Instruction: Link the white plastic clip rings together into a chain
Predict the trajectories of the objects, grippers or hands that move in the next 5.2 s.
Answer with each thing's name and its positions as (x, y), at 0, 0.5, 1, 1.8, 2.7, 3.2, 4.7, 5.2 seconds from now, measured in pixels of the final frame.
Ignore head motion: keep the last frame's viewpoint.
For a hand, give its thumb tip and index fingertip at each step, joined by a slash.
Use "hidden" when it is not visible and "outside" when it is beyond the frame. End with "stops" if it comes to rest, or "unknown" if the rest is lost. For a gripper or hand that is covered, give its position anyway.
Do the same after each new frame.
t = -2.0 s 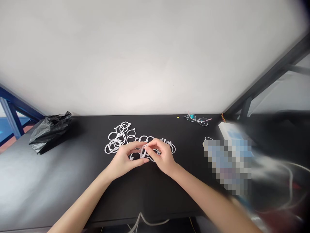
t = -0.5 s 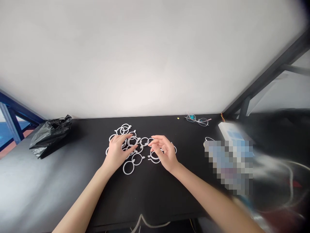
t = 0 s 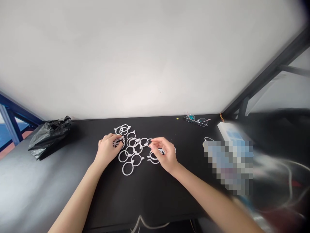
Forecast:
white plastic clip ring pair: (116, 142) (116, 142) (127, 150) (140, 156) (133, 166) (139, 165) hidden hidden
left hand: (121, 141)/(121, 139) (121, 140)/(121, 140) (130, 144)/(128, 145) (142, 152)/(145, 155) (141, 154)/(145, 145) (143, 159)/(147, 150) (127, 142)/(125, 133) (113, 151)/(120, 146)
right hand: (152, 146)/(151, 143) (153, 145)/(152, 143) (147, 151)/(147, 146) (144, 154)/(140, 143) (132, 180)/(129, 161) (138, 170)/(142, 171) (144, 162)/(144, 160) (146, 158)/(146, 162)

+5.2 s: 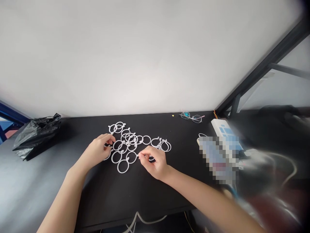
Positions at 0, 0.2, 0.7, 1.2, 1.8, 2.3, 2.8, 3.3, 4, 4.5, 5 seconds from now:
white plastic clip ring: hidden hidden (105, 149) (108, 145) (126, 152) (129, 155) (133, 156) (134, 157) (122, 150) (128, 149) (131, 150)
white plastic clip ring: hidden hidden (106, 151) (109, 147) (128, 154) (131, 153) (136, 150) stops
left hand: (107, 149)/(114, 144) (106, 150)/(114, 144) (106, 147)/(113, 144) (112, 142)/(115, 140) (132, 149)/(133, 148) (136, 150)/(137, 149) (118, 140)/(118, 138) (136, 160)/(138, 153) (124, 141)/(118, 154) (133, 153)/(127, 157) (131, 148)/(128, 151)
right hand: (141, 155)/(140, 159) (141, 156)/(140, 161) (141, 156)/(141, 162) (139, 157)/(139, 160) (135, 156)/(133, 150) (140, 153)/(139, 154) (145, 151)/(144, 152) (143, 150)/(143, 151) stops

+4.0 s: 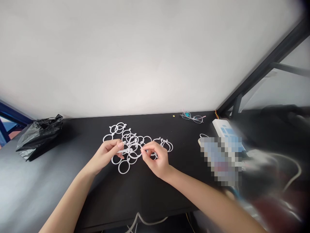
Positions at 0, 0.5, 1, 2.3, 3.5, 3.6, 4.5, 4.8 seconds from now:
white plastic clip ring: (124, 151) (129, 150) (133, 151) (133, 152) (131, 152) (132, 152) (130, 155) (131, 152)
white plastic clip ring: (136, 150) (136, 150) (137, 150) (136, 152) (134, 155) (134, 155) (131, 156) (132, 153)
left hand: (125, 142)/(119, 155) (134, 153)/(128, 158) (132, 149)/(129, 152) (133, 152)/(126, 154) (132, 149)/(126, 152) (132, 149)/(126, 152) (134, 150)/(130, 152) (134, 150)/(130, 152)
right hand: (144, 151)/(143, 152) (143, 152)/(142, 153) (143, 152)/(142, 152) (140, 153)/(140, 153) (139, 154)/(141, 155) (139, 154)/(141, 156) (135, 158)/(137, 159) (138, 155)/(139, 155)

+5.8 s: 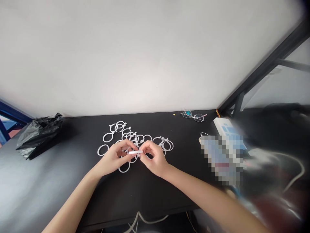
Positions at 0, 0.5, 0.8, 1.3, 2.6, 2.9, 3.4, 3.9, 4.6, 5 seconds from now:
white plastic clip ring: (135, 153) (135, 153) (136, 153) (137, 153) (135, 152) (135, 148) (117, 143) (123, 142) (134, 158) (135, 157)
white plastic clip ring: (136, 153) (136, 153) (137, 153) (138, 153) (136, 152) (138, 148) (144, 142) (148, 148) (146, 157) (150, 153)
left hand: (134, 153)/(137, 151) (135, 154)/(137, 152) (137, 154)/(137, 153) (137, 154)/(137, 154) (137, 152)/(137, 153) (136, 151)/(134, 154) (124, 138)/(121, 139) (127, 142)/(124, 136) (141, 158)/(140, 153) (141, 159)/(138, 160)
right hand: (141, 154)/(141, 154) (140, 155)/(141, 155) (139, 154)/(140, 155) (139, 153)/(140, 155) (137, 154)/(140, 156) (138, 153)/(141, 150) (146, 145)/(146, 139) (147, 144)/(145, 143) (142, 149)/(139, 147) (142, 148)/(144, 147)

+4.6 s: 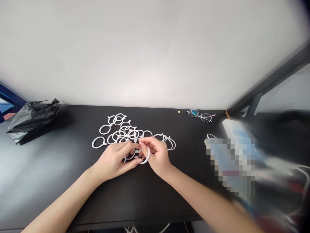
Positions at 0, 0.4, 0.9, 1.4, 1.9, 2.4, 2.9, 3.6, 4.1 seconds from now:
white plastic clip ring: (130, 154) (132, 154) (133, 153) (138, 153) (136, 152) (142, 150) (144, 156) (142, 146) hidden
white plastic clip ring: (144, 155) (148, 151) (147, 151) (141, 153) (139, 152) (144, 151) (145, 156) (143, 146) hidden
left hand: (138, 156)/(138, 149) (138, 156)/(134, 157) (136, 153)/(139, 152) (134, 150)/(136, 152) (138, 152)/(137, 151) (135, 153)/(137, 154) (138, 151)/(140, 153) (135, 148)/(138, 145) (106, 124)/(105, 123)
right hand: (140, 145)/(137, 143) (140, 144)/(142, 143) (140, 146)/(136, 143) (131, 161)/(134, 139) (134, 156)/(135, 148) (135, 154)/(136, 150) (138, 154)/(141, 157) (136, 152)/(135, 144) (140, 148)/(143, 132)

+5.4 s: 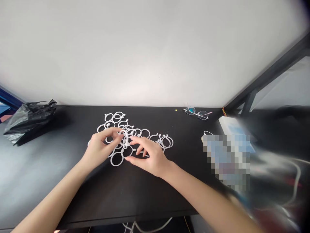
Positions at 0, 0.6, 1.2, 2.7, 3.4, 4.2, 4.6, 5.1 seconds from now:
white plastic clip ring pair: (124, 138) (130, 139) (128, 147) (103, 130) hidden hidden hidden hidden
white plastic clip ring pair: hidden hidden hidden (126, 132) (123, 131) (129, 140) (127, 137) (115, 131)
left hand: (123, 136)/(123, 133) (130, 143)/(133, 136) (134, 150)/(138, 141) (110, 131)/(106, 125) (125, 136)/(125, 127) (130, 147)/(135, 140) (128, 145)/(130, 144) (119, 128)/(121, 134)
right hand: (127, 159)/(129, 141) (138, 147)/(131, 146) (137, 147)/(133, 144) (147, 137)/(143, 136) (147, 138)/(141, 139) (139, 140)/(135, 140) (138, 140)/(135, 136) (141, 138)/(138, 138)

